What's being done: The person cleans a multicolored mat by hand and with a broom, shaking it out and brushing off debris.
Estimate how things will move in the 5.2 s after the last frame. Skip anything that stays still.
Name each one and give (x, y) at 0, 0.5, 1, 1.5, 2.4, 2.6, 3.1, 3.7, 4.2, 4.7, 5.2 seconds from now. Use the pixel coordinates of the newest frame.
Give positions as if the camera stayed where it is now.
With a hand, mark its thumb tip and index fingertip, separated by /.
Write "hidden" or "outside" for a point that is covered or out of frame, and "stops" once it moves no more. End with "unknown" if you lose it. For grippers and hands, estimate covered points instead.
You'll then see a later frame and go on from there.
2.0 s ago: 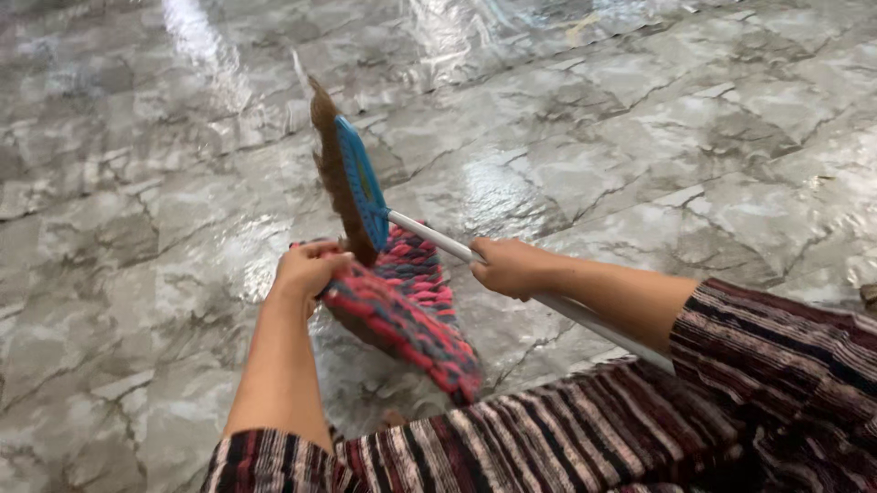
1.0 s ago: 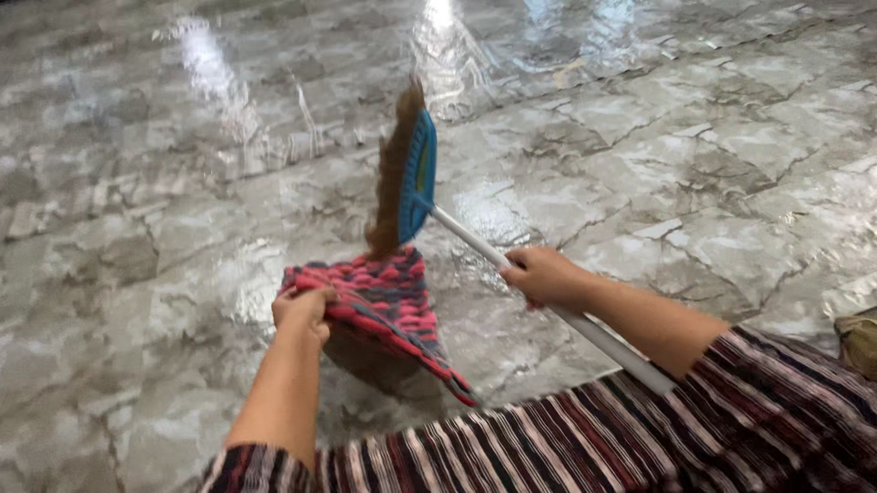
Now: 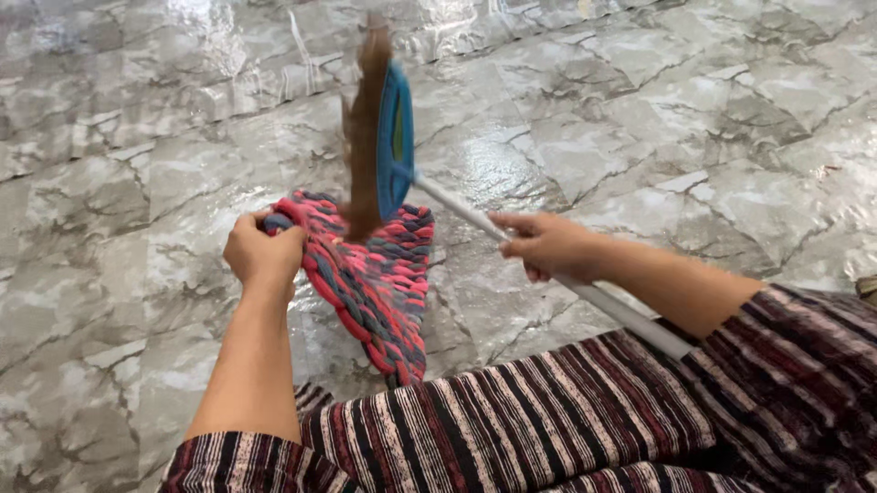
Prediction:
blue broom with white handle: (454, 204) (447, 209) (440, 196) (446, 202) (460, 205) (459, 187) (456, 194) (458, 181) (452, 196) (435, 207) (418, 210)
left hand: (298, 231)/(275, 222) (301, 234)/(279, 225) (298, 234)/(275, 223) (296, 232)/(274, 218) (303, 237)/(276, 224) (302, 241)/(276, 228) (299, 238)/(274, 225) (304, 242)/(276, 227) (302, 239)/(274, 228) (292, 247)/(263, 230) (296, 255)/(265, 238)
right hand: (503, 251)/(491, 216) (491, 253)/(483, 213) (479, 242)/(467, 207) (489, 242)/(479, 211) (493, 237)/(486, 214) (494, 228)/(489, 198) (486, 230)/(479, 203) (490, 232)/(481, 193) (493, 243)/(485, 214) (479, 246)/(468, 220) (466, 254)/(452, 223)

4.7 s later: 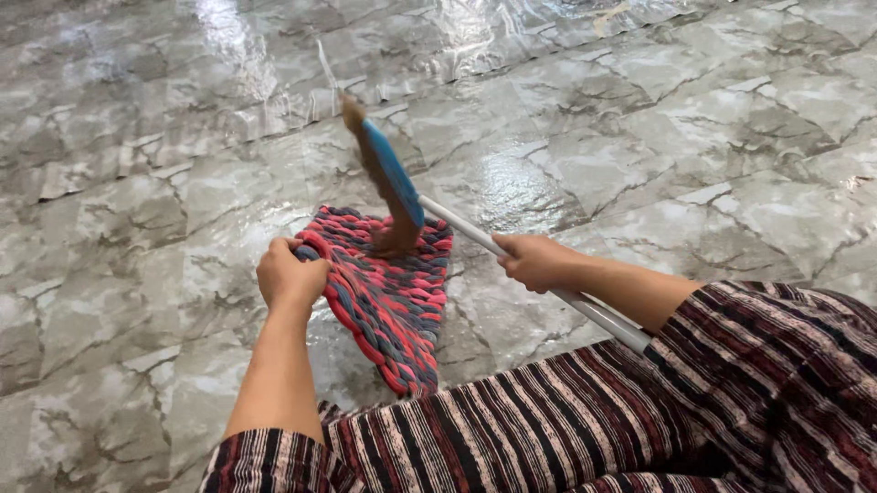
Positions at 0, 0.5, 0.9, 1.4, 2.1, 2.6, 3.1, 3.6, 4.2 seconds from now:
blue broom with white handle: (459, 225) (442, 227) (429, 214) (436, 202) (422, 217) (400, 208) (417, 191) (439, 181) (464, 179)
left hand: (323, 262)/(297, 246) (326, 270)/(299, 253) (323, 273)/(295, 254) (325, 275)/(300, 253) (321, 276)/(296, 253) (320, 278)/(294, 255) (326, 269)/(300, 247) (325, 268)/(299, 245) (335, 254)/(312, 233)
right hand: (501, 263)/(491, 237) (488, 271)/(475, 240) (481, 265)/(471, 231) (490, 259)/(479, 222) (478, 264)/(466, 232) (469, 259)/(456, 228) (480, 247)/(469, 213) (501, 242)/(495, 208) (528, 249)/(521, 210)

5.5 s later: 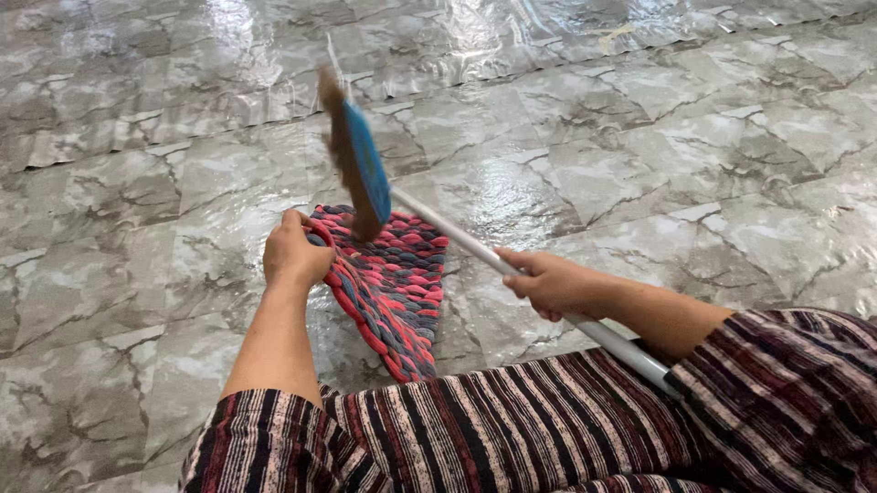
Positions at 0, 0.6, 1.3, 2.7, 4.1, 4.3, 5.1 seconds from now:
blue broom with white handle: (441, 223) (436, 222) (443, 232) (486, 212) (459, 217) (472, 230) (483, 190)
right hand: (505, 283)/(496, 251) (501, 284)/(494, 250) (505, 288)/(497, 256) (532, 270)/(523, 235) (518, 272)/(506, 245) (516, 276)/(508, 249) (532, 245)/(525, 219)

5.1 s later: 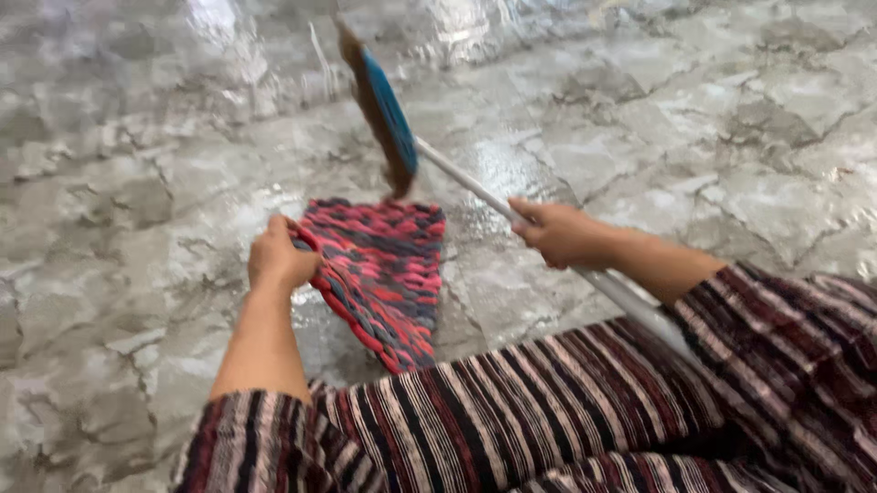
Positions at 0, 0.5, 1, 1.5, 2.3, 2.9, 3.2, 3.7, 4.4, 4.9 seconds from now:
blue broom with white handle: (462, 178) (455, 202) (440, 226) (429, 233) (460, 203) (458, 201) (430, 194) (457, 195) (475, 179) (479, 183)
right hand: (514, 231)/(507, 205) (502, 251)/(498, 221) (492, 275)/(486, 244) (493, 284)/(482, 252) (507, 254)/(501, 226) (503, 253)/(496, 224) (494, 253)/(482, 224) (511, 253)/(507, 219) (529, 246)/(523, 212) (533, 249)/(527, 217)

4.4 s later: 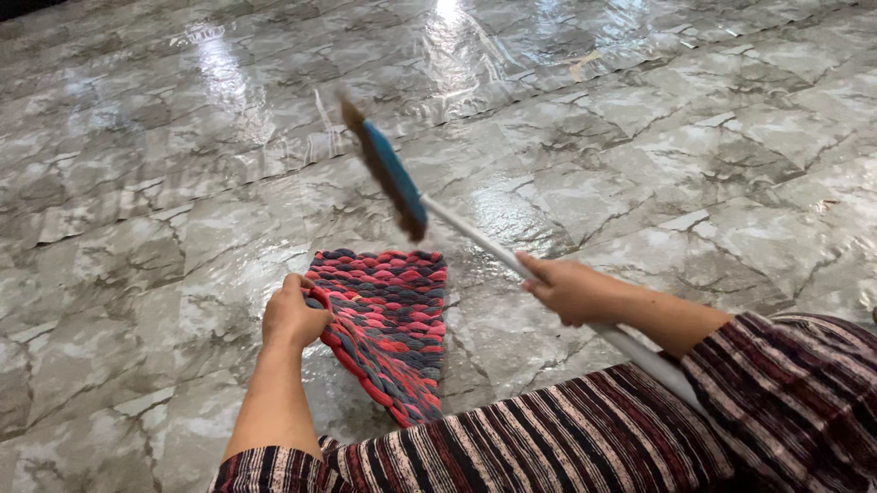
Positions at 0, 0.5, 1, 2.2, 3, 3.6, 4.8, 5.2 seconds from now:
blue broom with white handle: (470, 230) (474, 234) (464, 244) (453, 260) (449, 241) (440, 235) (431, 254) (437, 276)
left hand: (330, 315)/(308, 286) (330, 315)/(310, 286) (327, 322)/(307, 294) (323, 323)/(303, 294) stops
right hand: (526, 291)/(518, 257) (531, 293)/(522, 262) (519, 297)/(510, 261) (501, 305)/(495, 273) (505, 293)/(498, 264) (489, 281)/(482, 254) (487, 305)/(477, 272) (494, 322)/(482, 290)

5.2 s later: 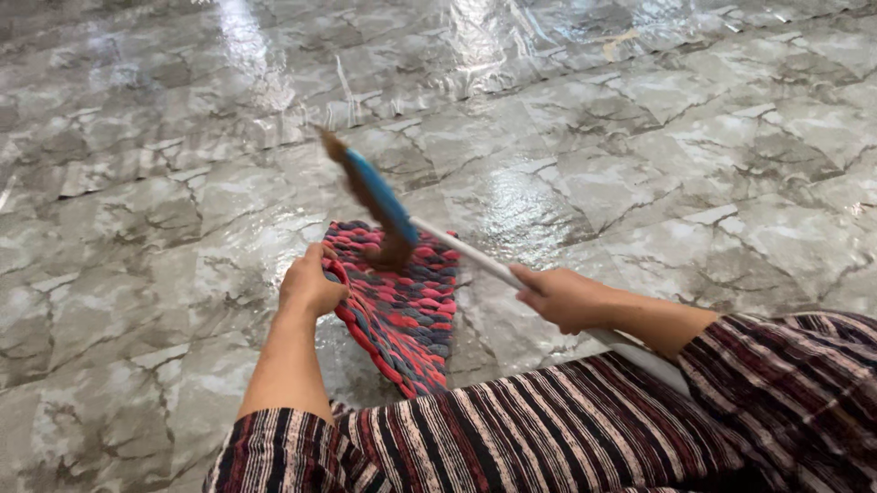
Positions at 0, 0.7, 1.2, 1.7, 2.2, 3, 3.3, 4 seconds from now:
blue broom with white handle: (462, 248) (467, 235) (459, 257) (451, 274) (466, 236) (459, 265) (480, 221) (463, 234)
right hand: (516, 298)/(506, 265) (521, 291)/(513, 258) (514, 309)/(506, 278) (512, 322)/(502, 290) (528, 299)/(520, 262) (521, 318)/(511, 285) (537, 284)/(530, 250) (524, 297)/(515, 263)

